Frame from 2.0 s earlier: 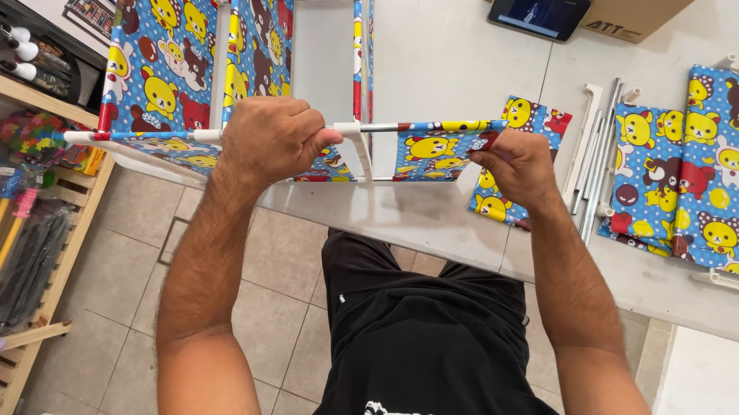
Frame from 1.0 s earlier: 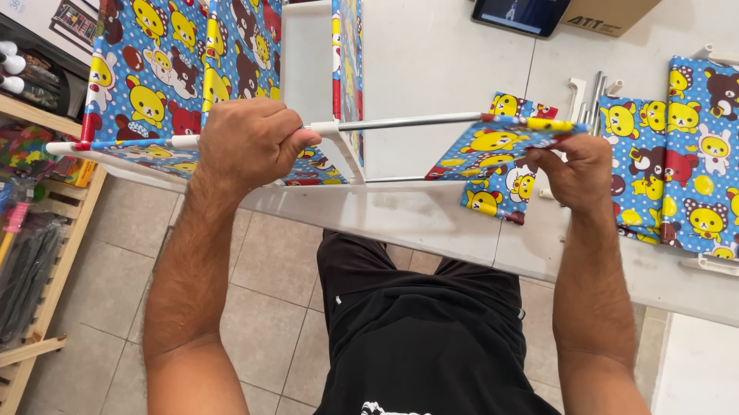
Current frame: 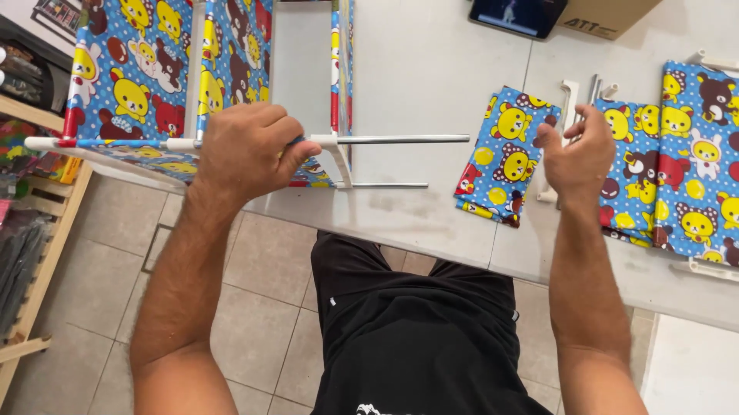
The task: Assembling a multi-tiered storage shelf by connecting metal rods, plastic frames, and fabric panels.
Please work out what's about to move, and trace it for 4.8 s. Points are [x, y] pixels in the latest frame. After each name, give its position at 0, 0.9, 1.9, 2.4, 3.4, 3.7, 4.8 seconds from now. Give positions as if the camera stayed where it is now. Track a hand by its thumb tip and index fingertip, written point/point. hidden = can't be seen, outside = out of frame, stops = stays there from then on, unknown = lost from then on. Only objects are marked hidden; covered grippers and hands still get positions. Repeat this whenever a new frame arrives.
short metal rod: [404, 139] [394, 140] [407, 133] [404, 133] [411, 138] [412, 136] [555, 90]
fabric shelf tier with white plastic brackets: [341, 75] [336, 58] [341, 53] [341, 46] [344, 48] [342, 53] [324, 68]
left hand: [323, 144]/[287, 144] [374, 142]/[341, 139] [383, 139]/[357, 138] [386, 138]/[362, 135] [386, 143]/[369, 144] [380, 142]/[360, 141] [352, 147]/[328, 138]
right hand: [542, 123]/[575, 109] [390, 135]/[429, 153] [394, 138]/[433, 136] [392, 120]/[445, 147] [399, 121]/[445, 147] [395, 134]/[443, 146] [547, 100]/[555, 100]

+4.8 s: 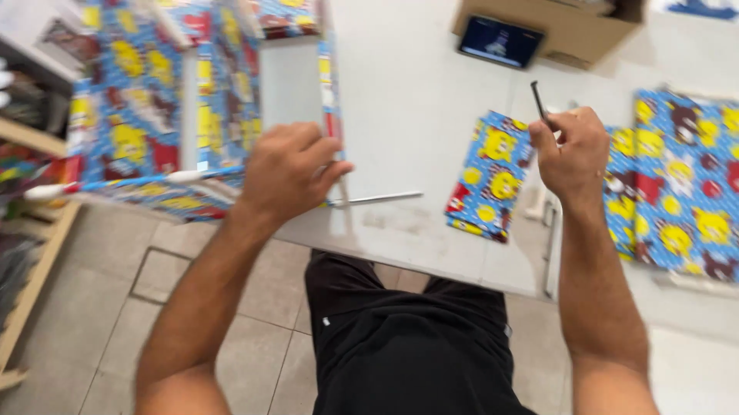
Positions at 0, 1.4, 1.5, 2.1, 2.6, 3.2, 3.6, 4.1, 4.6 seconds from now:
blue bear-print shelf frame: [202, 115] [176, 110] [168, 112] [95, 83] [63, 73] [77, 49] [75, 50] [71, 55] [91, 62]
short metal rod: [543, 113] [557, 181] [557, 181] hidden hidden hidden hidden hidden hidden
short metal rod: [385, 197] [390, 202] [393, 204] [397, 146] [404, 80] [426, 87] [439, 129] [451, 139] [456, 142]
fabric shelf tier with white plastic brackets: [330, 92] [320, 87] [314, 82] [338, 69] [332, 47] [337, 11] [348, 5] [349, 13] [353, 29]
small blue fabric sleeve with brown bear and white rabbit: [286, 17] [271, 5] [274, 12] [308, 82] [315, 153] hidden hidden hidden hidden
left hand: [355, 164]/[333, 156] [327, 225]/[320, 208] [325, 223]/[320, 209] [276, 141]/[293, 144] [349, 132]/[303, 34] [393, 100]/[336, 72] [410, 132]/[355, 119] [412, 143]/[359, 129] [403, 148]/[359, 132]
right hand: [535, 123]/[543, 122] [370, 203]/[377, 207] [365, 205]/[378, 207] [381, 154]/[400, 142] [389, 84]/[444, 103] [400, 92]/[463, 99] [423, 120]/[441, 162] [432, 152]/[483, 133] [441, 156]/[493, 137]

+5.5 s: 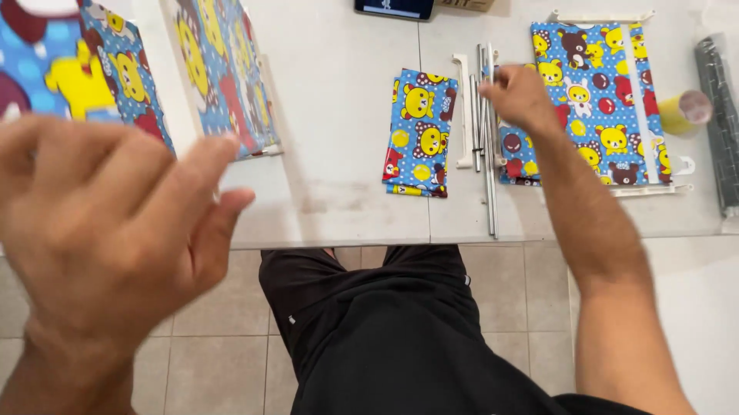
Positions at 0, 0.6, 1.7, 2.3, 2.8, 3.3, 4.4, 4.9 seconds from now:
blue bear-print shelf frame: [98, 75] [110, 199] [128, 206] [121, 209] [28, 214] outside outside [21, 168]
fabric shelf tier with white plastic brackets: [225, 75] [278, 101] [250, 123] [270, 133] [259, 111] [213, 50] outside [280, 85]
small blue fabric sleeve with brown bear and white rabbit: hidden [180, 48] [130, 65] [148, 54] [121, 63] hidden hidden [256, 210]
left hand: [255, 188]/[226, 135] [351, 249]/[361, 235] [292, 238]/[285, 238] [286, 277]/[303, 246] [266, 302]/[268, 268] [193, 178]/[206, 143] [157, 153]/[158, 105] [194, 239]/[180, 231]
right hand: [480, 87]/[486, 92] [389, 142]/[387, 86] [299, 240]/[302, 222] [324, 262]/[313, 254] [307, 125]/[297, 79] unknown

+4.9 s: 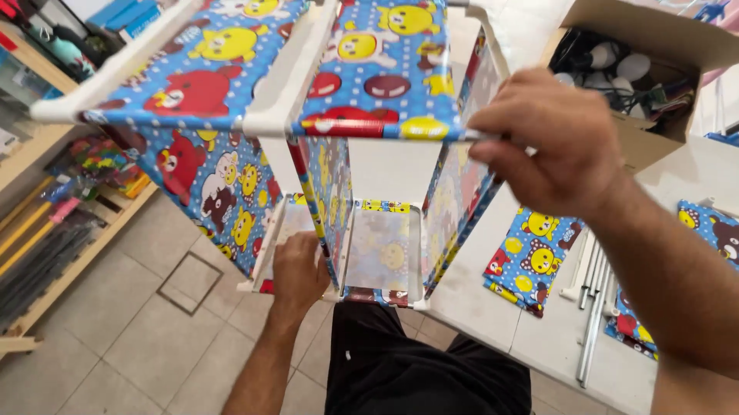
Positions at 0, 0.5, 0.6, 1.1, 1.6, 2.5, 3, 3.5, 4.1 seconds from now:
blue bear-print shelf frame: [294, 161] [319, 163] [319, 162] [340, 141] [341, 158] [341, 160] [334, 171] [296, 144] [307, 111]
fabric shelf tier with white plastic brackets: [468, 173] [456, 173] [449, 177] [455, 141] [449, 148] [455, 140] [462, 151] [468, 156] hidden
small blue fabric sleeve with brown bear and white rabbit: [379, 251] [378, 262] [376, 253] [381, 225] [376, 243] [378, 248] [385, 231] [387, 140] [397, 93]
left hand: [326, 251]/[320, 241] [338, 237]/[325, 198] [337, 217]/[323, 176] [345, 165]/[336, 133] [352, 173]/[343, 140] [415, 249]/[400, 238] [391, 257]/[399, 247] [382, 221]/[399, 194] [426, 181]/[446, 153]

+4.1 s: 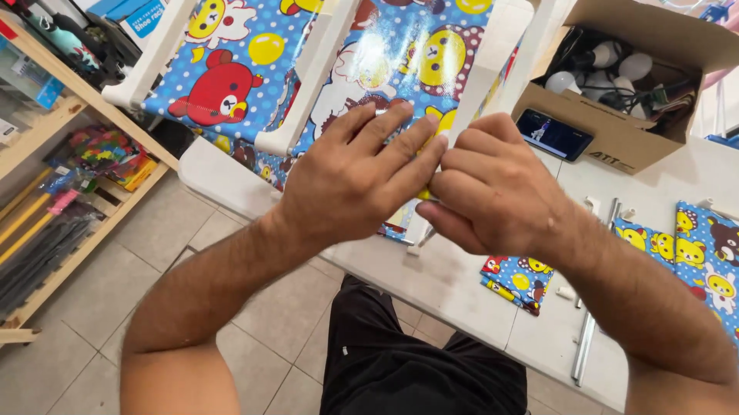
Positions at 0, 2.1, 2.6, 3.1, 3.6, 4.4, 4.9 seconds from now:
blue bear-print shelf frame: [303, 98] hidden hidden [307, 123] [305, 85] [320, 85] [326, 88]
fabric shelf tier with white plastic brackets: [485, 98] outside outside [708, 253] stops
small blue fabric sleeve with brown bear and white rabbit: [393, 81] hidden hidden [337, 53] [399, 101] [430, 113] [480, 134]
short metal rod: hidden hidden hidden [363, 68] [377, 195] [373, 187] [362, 186]
right hand: [417, 206]/[454, 198] outside outside/[701, 388] [550, 232]/[555, 217] [424, 98]/[425, 106] [470, 119]/[467, 130] [539, 154]/[520, 150]

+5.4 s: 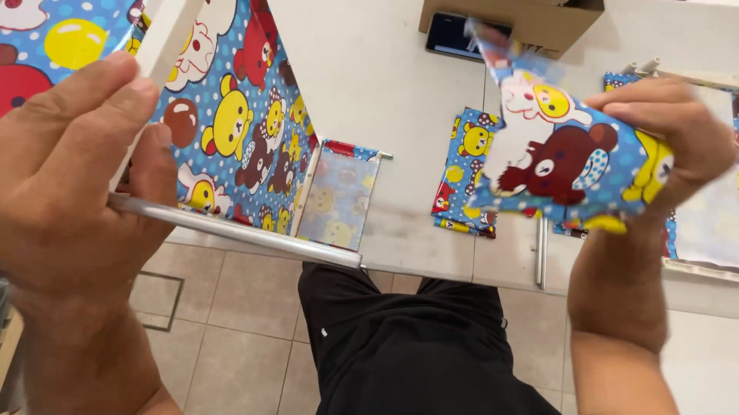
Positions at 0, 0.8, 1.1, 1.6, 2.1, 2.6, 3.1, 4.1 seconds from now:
blue bear-print shelf frame: [219, 127] [203, 135] [199, 143] [162, 133] [156, 127] [166, 120] [163, 123] [169, 136]
small blue fabric sleeve with brown bear and white rabbit: [566, 150] [456, 199] stops
short metal rod: [237, 231] [267, 221] [356, 146] [342, 119] [353, 100] [363, 92] [372, 82] [385, 97]
left hand: [144, 114]/[148, 88] [197, 224]/[193, 121] [294, 160]/[224, 132] [296, 127]/[271, 132] [318, 120]/[272, 116] [328, 121]/[282, 105] [307, 119]/[292, 110] [315, 127]/[298, 124]
right hand: [603, 135]/[619, 107] [499, 134]/[518, 100] [441, 228]/[442, 111] [330, 127]/[383, 132] [333, 109]/[391, 104] [341, 80]/[398, 126] [348, 97]/[399, 84] [369, 98]/[455, 114]

